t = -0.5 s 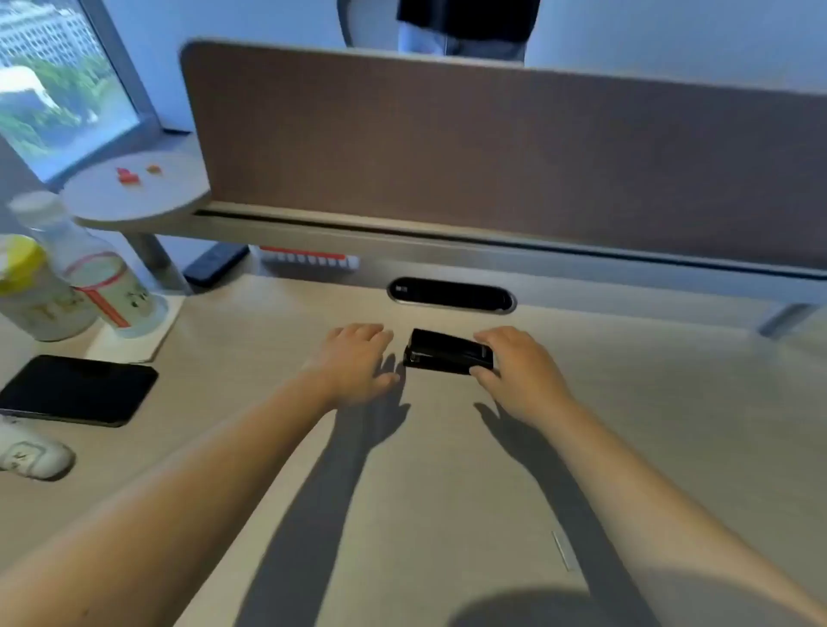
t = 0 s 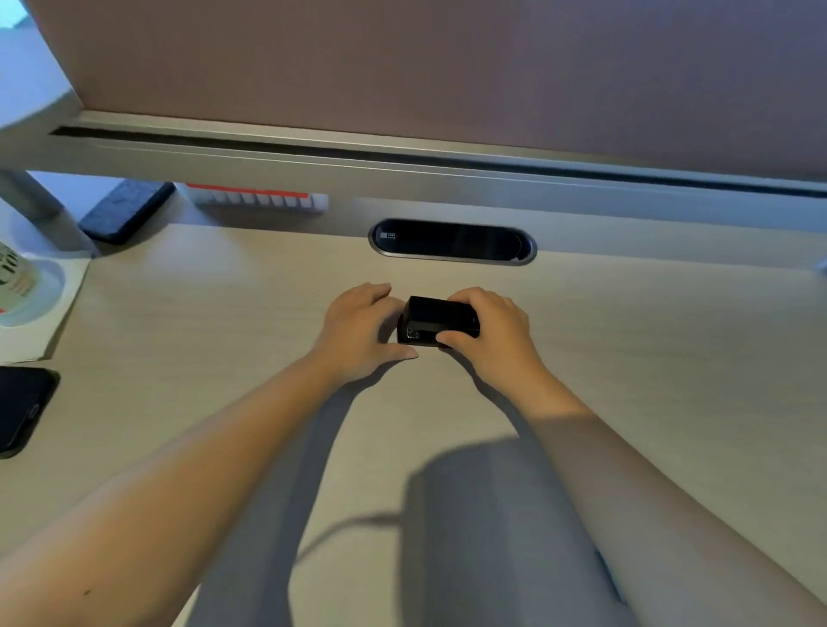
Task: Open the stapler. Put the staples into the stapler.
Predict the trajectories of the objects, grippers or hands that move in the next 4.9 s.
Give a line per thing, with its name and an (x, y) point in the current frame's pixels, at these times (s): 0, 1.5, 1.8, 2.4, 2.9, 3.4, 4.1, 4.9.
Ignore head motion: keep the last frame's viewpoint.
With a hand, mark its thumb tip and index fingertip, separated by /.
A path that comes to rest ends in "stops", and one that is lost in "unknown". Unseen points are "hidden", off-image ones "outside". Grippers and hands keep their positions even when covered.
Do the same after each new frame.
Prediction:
black stapler: (438, 321) (489, 354) (501, 377) (529, 472) (535, 512) (527, 622) outside outside
silver strip of staples: (615, 575) (615, 575) (615, 575) (615, 575) (604, 576) outside outside outside
left hand: (421, 352)/(403, 305) (409, 370)/(392, 347) (420, 394)/(405, 374) (442, 487)/(427, 453) (444, 526)/(424, 494) outside/(419, 577) outside outside
right hand: (436, 328)/(445, 300) (573, 343)/(608, 306) (573, 373)/(638, 339) (593, 595)/(619, 558) (588, 574)/(610, 583) outside outside outside

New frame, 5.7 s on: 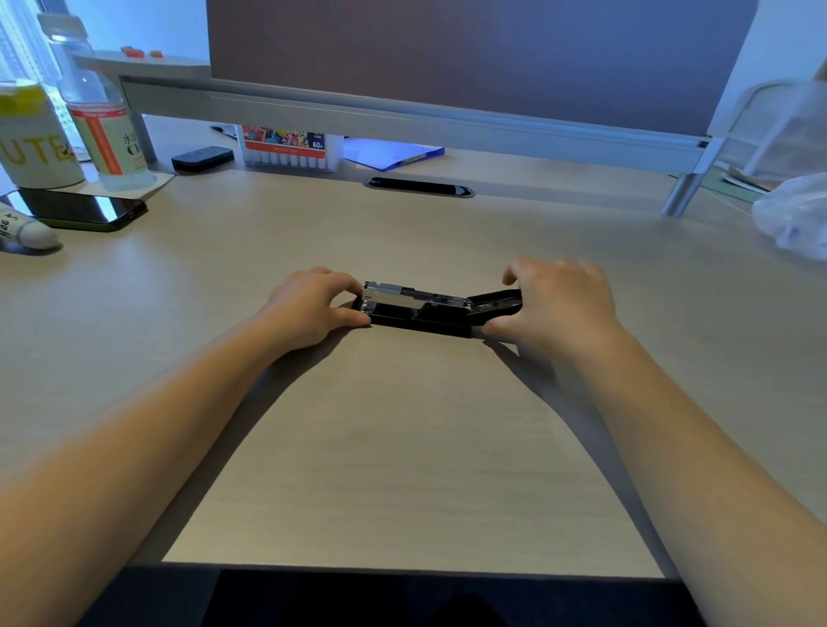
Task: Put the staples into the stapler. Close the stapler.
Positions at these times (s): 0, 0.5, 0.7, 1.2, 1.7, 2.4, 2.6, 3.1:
black stapler: (439, 313) (457, 307) (458, 304) (428, 296) (432, 296) (435, 299) (432, 293) (432, 231)
left hand: (370, 315)/(364, 291) (378, 311)/(370, 290) (387, 310)/(377, 289) (394, 314)/(385, 293) (399, 312)/(393, 228) (395, 318)/(383, 235) (387, 308)/(389, 252) (398, 243)/(397, 213)
right hand: (480, 316)/(505, 280) (518, 279)/(549, 229) (494, 258)/(511, 219) (431, 278)/(408, 221) (450, 310)/(460, 259) (467, 326)/(479, 281) (465, 315)/(474, 282) (455, 248)/(465, 225)

